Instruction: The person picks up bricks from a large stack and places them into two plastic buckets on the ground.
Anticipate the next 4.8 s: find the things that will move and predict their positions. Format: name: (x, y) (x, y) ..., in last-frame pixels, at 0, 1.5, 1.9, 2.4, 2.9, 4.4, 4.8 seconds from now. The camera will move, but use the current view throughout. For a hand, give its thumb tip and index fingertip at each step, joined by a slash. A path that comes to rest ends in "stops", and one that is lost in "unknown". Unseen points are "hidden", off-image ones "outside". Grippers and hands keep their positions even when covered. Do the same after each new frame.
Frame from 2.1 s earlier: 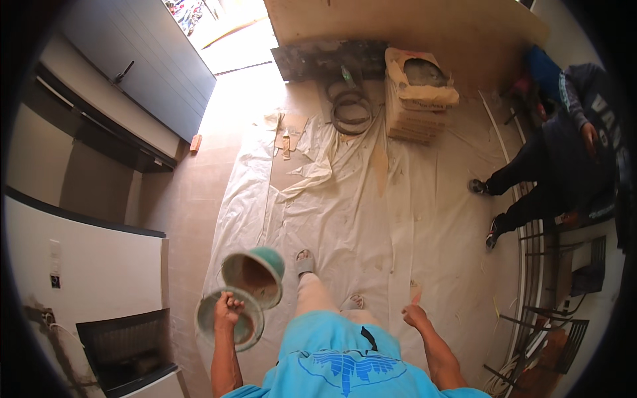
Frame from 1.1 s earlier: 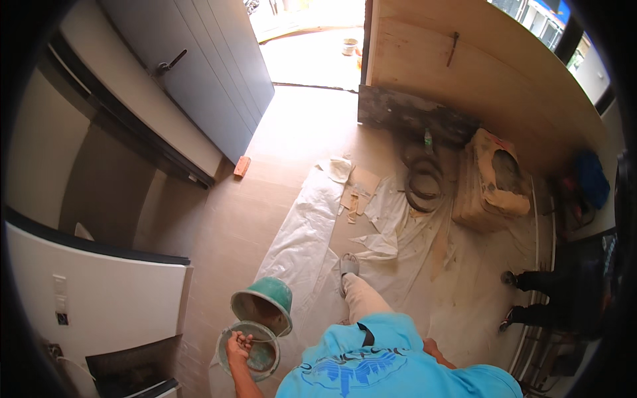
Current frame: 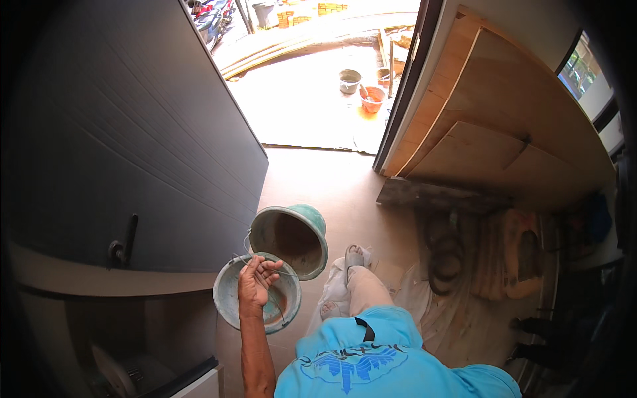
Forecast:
green plastic bucket with whitish inside: (290, 240) (293, 46) (274, 55) (262, 87) (259, 86) (261, 64) (256, 55)
blue-green plastic bucket: (257, 294) (277, 61) (268, 70) (257, 99) (253, 94) (257, 70) (252, 59)
left hand: (254, 256)/(263, 260) (274, 46)/(278, 47) (254, 57)/(256, 58) (243, 93)/(246, 92) (238, 90)/(241, 88) (246, 68)/(248, 69) (243, 57)/(244, 57)
right hand: (407, 337)/(409, 337) (375, 156)/(374, 158) (380, 98)/(378, 99) (362, 90)/(361, 93) (342, 79)/(344, 83) (332, 53)/(332, 56) (325, 48)/(325, 51)

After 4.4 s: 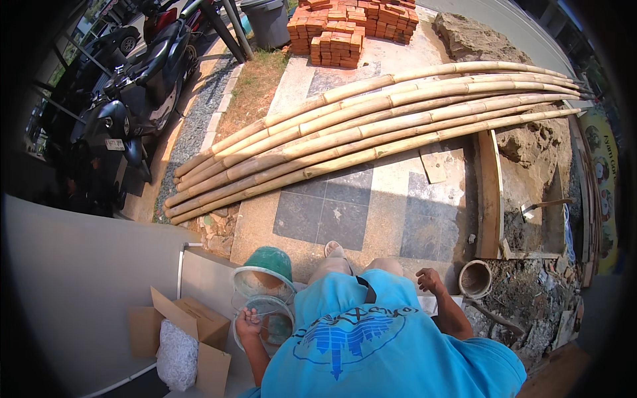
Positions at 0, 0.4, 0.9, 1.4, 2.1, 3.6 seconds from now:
green plastic bucket with whitish inside: (265, 276) (246, 242) (223, 189) (227, 151) (223, 96) (248, 79)
blue-green plastic bucket: (266, 325) (245, 294) (208, 236) (203, 188) (194, 129) (224, 93)
left hand: (240, 320)/(245, 318) (219, 278)/(223, 276) (186, 216)/(191, 216) (188, 158)/(191, 158) (178, 103)/(181, 103) (222, 82)/(223, 83)
right hand: (422, 280)/(418, 276) (411, 259)/(407, 256) (389, 203)/(384, 200) (342, 246)/(341, 245) (371, 207)/(369, 207) (362, 95)/(363, 98)

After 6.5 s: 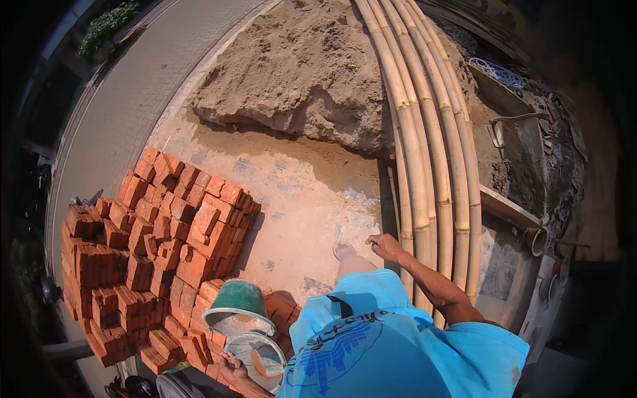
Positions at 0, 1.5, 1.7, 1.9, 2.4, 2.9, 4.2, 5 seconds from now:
green plastic bucket with whitish inside: (239, 310) (184, 261) (181, 250) (177, 249) (172, 291) (172, 302) stops
blue-green plastic bucket: (256, 362) (222, 329) (221, 340) (226, 347) (242, 359) (230, 352) stops
left hand: (216, 354)/(220, 352) (215, 361)/(217, 357) (215, 365)/(216, 362) (222, 368)/(223, 365) (238, 374)/(240, 370) (235, 373)/(234, 368) (285, 348)/(295, 345) (306, 321)/(312, 315)
right hand: (376, 247)/(371, 243) (167, 251)/(170, 258) (165, 245)/(168, 251) (162, 248)/(164, 254) (152, 282)/(155, 284) (156, 296)/(156, 299) (101, 254)/(92, 252) (88, 253)/(79, 237)

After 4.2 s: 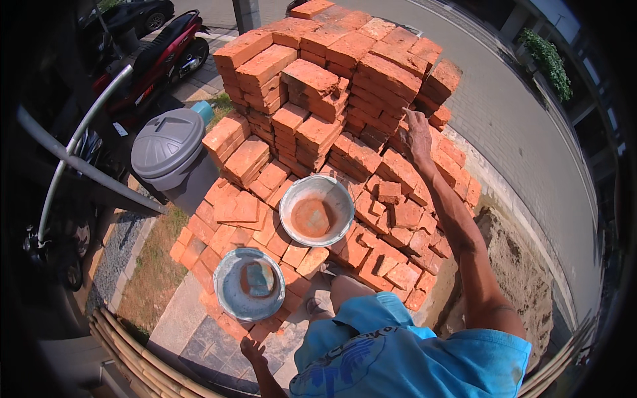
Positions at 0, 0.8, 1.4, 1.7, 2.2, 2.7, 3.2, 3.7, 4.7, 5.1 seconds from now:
red clay brick: (390, 75) (389, 76) (392, 69) (402, 75) (349, 174) (309, 212) (319, 205) (329, 184) stops
red clay brick: hidden hidden hidden hidden (385, 88) (385, 88) (385, 88) (385, 88) (381, 90) (371, 75)
left hand: (246, 338)/(246, 339) (272, 354)/(277, 355) (269, 355)/(272, 356) (271, 361)/(272, 360) (269, 357)/(271, 357) (294, 381)/(295, 380) (293, 369)/(293, 368) (279, 353)/(279, 356) (278, 356)/(279, 356) (285, 363)/(286, 362)
right hand: (403, 129)/(407, 112) (401, 96)/(424, 81) (403, 87)/(424, 64) (418, 58)/(414, 22) (382, 177)/(352, 137) (329, 218)/(303, 205) (341, 202)/(325, 194) (412, 101)/(419, 95) (393, 109)/(417, 90) (398, 68)/(406, 42)

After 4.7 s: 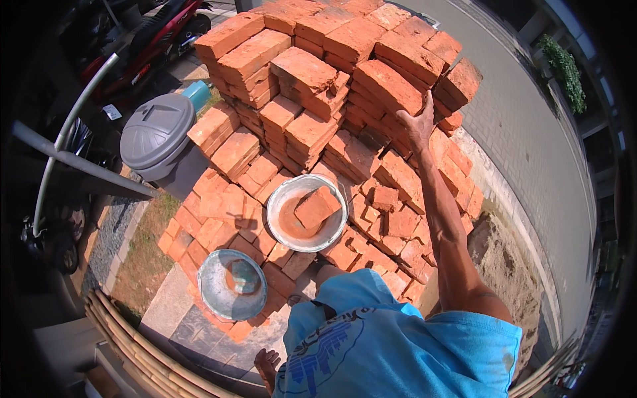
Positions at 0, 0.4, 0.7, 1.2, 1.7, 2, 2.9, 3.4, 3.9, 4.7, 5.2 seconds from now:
red clay brick: (388, 88) (379, 71) (398, 82) (311, 206) (308, 219) stops
red clay brick: hidden hidden hidden (384, 95) (384, 95) (384, 95) (388, 94) (400, 100) (385, 97) (333, 186) (292, 216)
left hand: (260, 351)/(262, 349) (267, 358)/(268, 356) (273, 363)/(273, 360) (267, 357)/(268, 355) (288, 374)/(288, 373) (277, 363)/(282, 362) (271, 351)/(273, 350) (256, 343)/(258, 342) (271, 352)/(273, 350) (272, 358)/(274, 356) (272, 370)/(272, 369)
right hand: (400, 112)/(431, 92) (411, 66)/(424, 36) (410, 73)/(402, 33) (329, 213)/(296, 180) (328, 216)/(304, 206) (360, 165)/(356, 146) (418, 98)/(415, 109) (428, 108)/(422, 111) (414, 97)/(410, 98) (353, 169)/(358, 154) (293, 221)/(300, 206)

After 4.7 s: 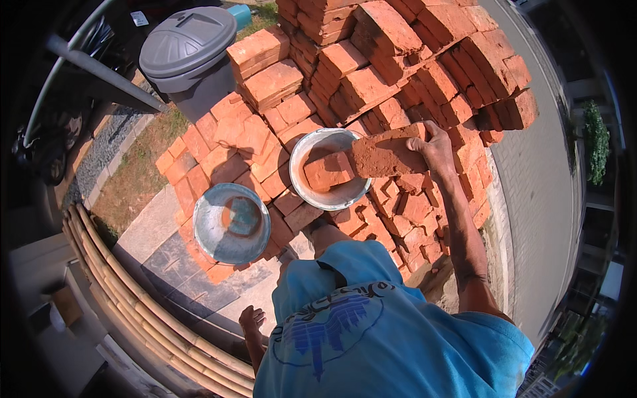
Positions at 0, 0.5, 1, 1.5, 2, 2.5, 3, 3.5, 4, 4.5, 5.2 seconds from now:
red clay brick: (343, 166) (343, 166) (343, 166) (343, 166) (359, 156) (359, 154) (357, 155) (355, 153) (356, 155) (354, 157) (362, 151)
red clay brick: (322, 173) (322, 173) (322, 173) (322, 173) (338, 165) (342, 165) (342, 167) (340, 167) (342, 171) (336, 173) (348, 166)
red clay brick: (388, 152) (325, 166) (321, 167) (324, 168) (336, 169) (343, 164) (342, 164) (336, 166) (337, 166) (326, 172) (344, 162)
left hand: (250, 307)/(251, 304) (247, 320)/(246, 318) (237, 300)/(237, 297) (257, 260)/(256, 255) (334, 193)/(316, 159) (341, 188)/(323, 149) (342, 190)/(321, 150) (337, 191)/(315, 156) (336, 191)/(313, 157) (332, 194)/(306, 162) (345, 189)/(325, 150)
right hand: (411, 143)/(417, 131) (320, 171)/(332, 158) (320, 173)/(331, 156) (322, 169)/(331, 153) (356, 172)/(363, 154) (354, 168)/(361, 158) (354, 167)/(363, 157) (353, 163)/(361, 158) (355, 168)/(362, 155) (351, 168)/(359, 154) (360, 169)/(364, 150)

